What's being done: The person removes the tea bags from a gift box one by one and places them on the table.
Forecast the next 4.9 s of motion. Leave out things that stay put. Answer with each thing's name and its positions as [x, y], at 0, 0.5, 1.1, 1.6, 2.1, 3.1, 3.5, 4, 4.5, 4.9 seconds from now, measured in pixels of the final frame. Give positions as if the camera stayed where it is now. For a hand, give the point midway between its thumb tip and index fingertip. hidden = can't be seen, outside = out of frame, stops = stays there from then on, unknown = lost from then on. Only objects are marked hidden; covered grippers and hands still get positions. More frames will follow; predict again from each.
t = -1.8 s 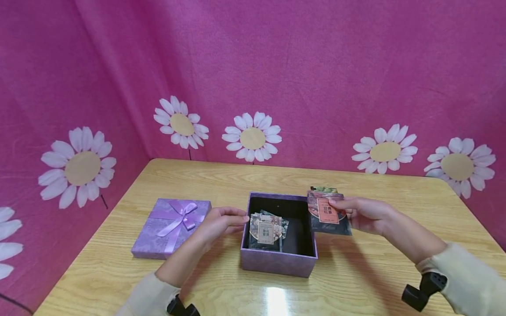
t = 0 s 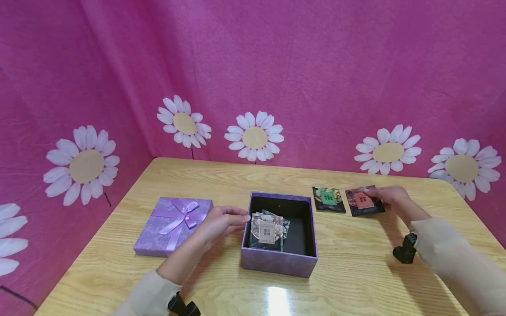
right hand: [368, 190] [369, 194] [370, 197] [370, 186] [355, 180] [319, 184] [310, 186] [298, 196] [280, 206] [275, 217]

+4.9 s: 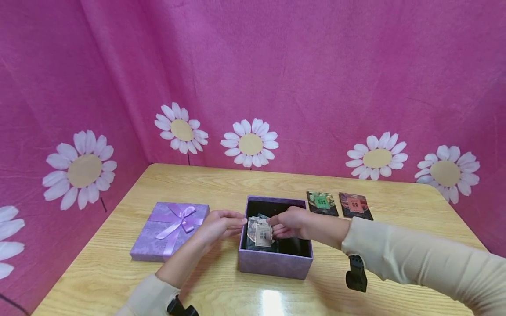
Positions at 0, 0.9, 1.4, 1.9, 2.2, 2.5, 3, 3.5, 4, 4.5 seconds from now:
beige-label tea bag: [262, 234] [260, 235] [258, 236] [258, 234] [259, 226] [261, 226] [272, 217] [289, 204] [303, 196] [315, 193]
right hand: [271, 221] [266, 225] [264, 238] [265, 232] [265, 220] [269, 218] [280, 210] [295, 199] [310, 193] [320, 189]

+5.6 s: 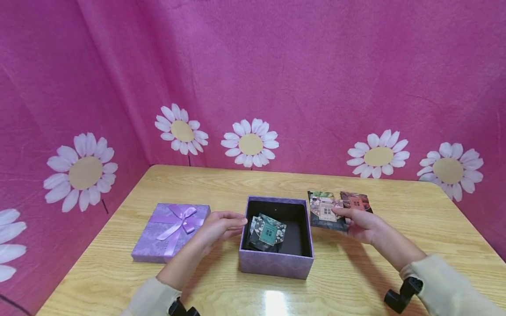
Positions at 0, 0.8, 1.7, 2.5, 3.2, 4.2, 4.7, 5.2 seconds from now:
beige-label tea bag: [329, 213] [332, 225] [333, 233] [331, 239] stops
right hand: [330, 208] [332, 220] [338, 226] [344, 221] [326, 209] [293, 194] [280, 203] [275, 218]

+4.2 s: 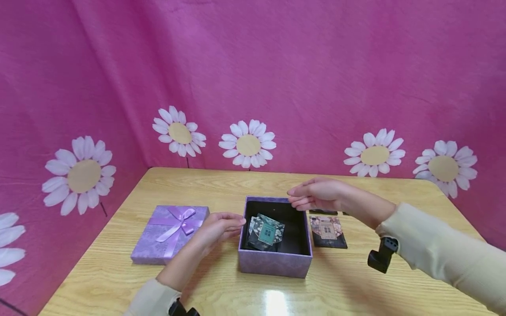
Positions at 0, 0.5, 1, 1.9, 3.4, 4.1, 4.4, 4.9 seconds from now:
teal-label tea bag: [266, 233] [266, 233] [266, 234] [262, 237] [256, 233] [261, 228] [266, 230] [283, 225]
right hand: [291, 194] [279, 203] [273, 218] [275, 225] [262, 231] [271, 224] [277, 225] [296, 218]

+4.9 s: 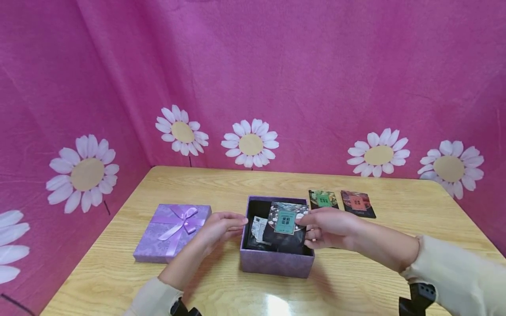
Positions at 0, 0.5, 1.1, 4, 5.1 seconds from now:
teal-label tea bag: [285, 225] [301, 215] [309, 209] [365, 232] [365, 235]
right hand: [298, 218] [309, 211] [316, 204] [375, 229] [380, 232]

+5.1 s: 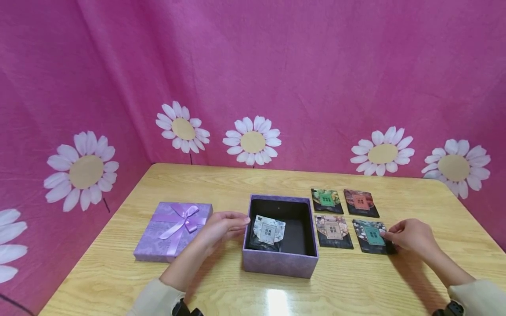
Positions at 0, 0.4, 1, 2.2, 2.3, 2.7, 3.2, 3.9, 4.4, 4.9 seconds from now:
right hand: [383, 232] [381, 226] [362, 217] [318, 191] [316, 191] [298, 193] [285, 203] [279, 219] stops

